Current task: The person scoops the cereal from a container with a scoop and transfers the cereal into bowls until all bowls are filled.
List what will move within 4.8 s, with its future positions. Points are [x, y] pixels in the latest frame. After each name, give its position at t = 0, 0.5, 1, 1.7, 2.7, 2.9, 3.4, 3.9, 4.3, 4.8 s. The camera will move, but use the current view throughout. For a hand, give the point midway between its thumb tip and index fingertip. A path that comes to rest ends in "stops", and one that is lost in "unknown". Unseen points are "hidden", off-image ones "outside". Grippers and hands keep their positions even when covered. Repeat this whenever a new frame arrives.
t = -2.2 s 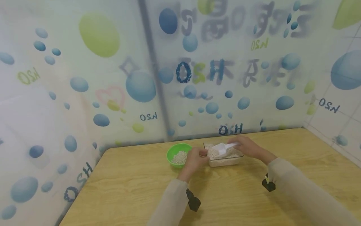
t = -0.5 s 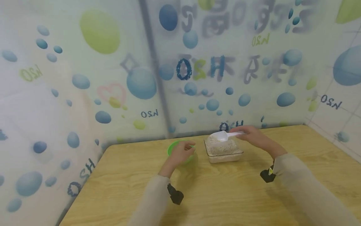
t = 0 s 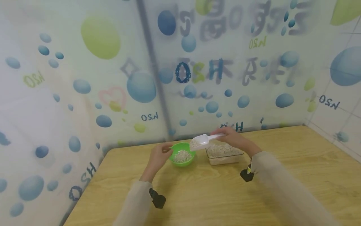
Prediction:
white plastic scoop: [203, 140] [189, 146] [181, 149] [188, 149] [224, 141] [229, 142] [230, 145] [227, 148] stops
left hand: [169, 148] [168, 155] [168, 156] [168, 155] [199, 151] [204, 152] stops
right hand: [211, 137] [195, 141] [186, 145] [192, 143] [228, 136] [232, 136] [234, 139] [229, 144] stops

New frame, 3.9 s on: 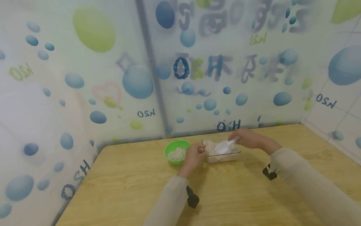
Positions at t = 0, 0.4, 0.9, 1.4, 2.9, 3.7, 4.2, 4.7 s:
white plastic scoop: [225, 146] [223, 147] [222, 147] [225, 146] [212, 135] [191, 140] [185, 142] [183, 144]
left hand: [204, 150] [205, 150] [205, 150] [204, 150] [178, 143] [162, 152] stops
right hand: [228, 142] [227, 144] [228, 143] [232, 143] [220, 133] [198, 136] [191, 137] [189, 137]

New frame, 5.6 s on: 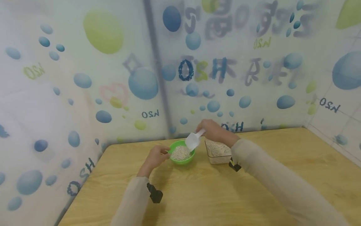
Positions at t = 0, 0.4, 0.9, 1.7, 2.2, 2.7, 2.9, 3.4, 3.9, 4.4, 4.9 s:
white plastic scoop: [194, 140] [202, 132] [225, 134] [236, 135] [233, 141] [229, 144] [227, 142] [223, 142] [222, 145] [225, 142] [229, 140]
left hand: [167, 153] [168, 150] [197, 150] [207, 150] [207, 151] [207, 150] [207, 151] [207, 150] [207, 150] [208, 150] [203, 149]
right hand: [198, 134] [207, 126] [229, 128] [234, 127] [234, 134] [234, 138] [232, 137] [228, 137] [227, 141] [232, 139] [236, 138]

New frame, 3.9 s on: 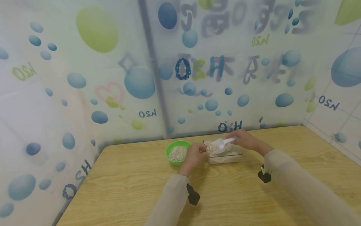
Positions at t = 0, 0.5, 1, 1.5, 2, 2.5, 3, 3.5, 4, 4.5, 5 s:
white plastic scoop: [220, 144] [223, 142] [227, 139] [220, 136] [201, 137] [188, 142] [182, 146] [182, 144] [185, 145] [192, 142] [198, 135]
left hand: [205, 150] [206, 150] [201, 149] [186, 144] [167, 144] [164, 151] stops
right hand: [225, 140] [230, 138] [235, 138] [227, 135] [209, 136] [195, 138] [187, 141] [187, 138] [190, 140] [195, 135] [203, 130]

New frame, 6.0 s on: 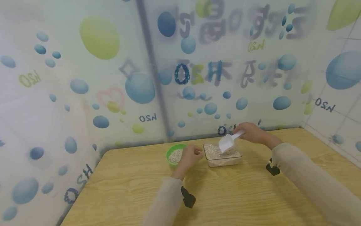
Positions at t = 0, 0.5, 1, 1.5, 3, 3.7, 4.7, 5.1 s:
white plastic scoop: [228, 142] [228, 144] [223, 144] [221, 145] [219, 148] [222, 145] [210, 134] [198, 137]
left hand: [199, 152] [204, 153] [204, 153] [204, 153] [205, 153] [204, 153] [174, 146] [164, 150]
right hand: [233, 135] [232, 137] [227, 138] [225, 139] [224, 145] [230, 142] [218, 132] [206, 134]

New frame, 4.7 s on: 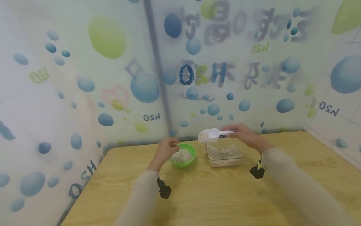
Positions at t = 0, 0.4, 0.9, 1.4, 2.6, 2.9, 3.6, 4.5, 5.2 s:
white plastic scoop: [213, 134] [201, 137] [199, 139] [198, 141] [190, 146] [191, 145] [201, 138] [233, 145] [229, 150]
left hand: [176, 145] [167, 149] [167, 154] [166, 155] [167, 155] [167, 155] [167, 151] [205, 153] [207, 154]
right hand: [221, 133] [208, 134] [206, 137] [203, 135] [194, 140] [195, 138] [206, 134] [237, 139] [232, 146]

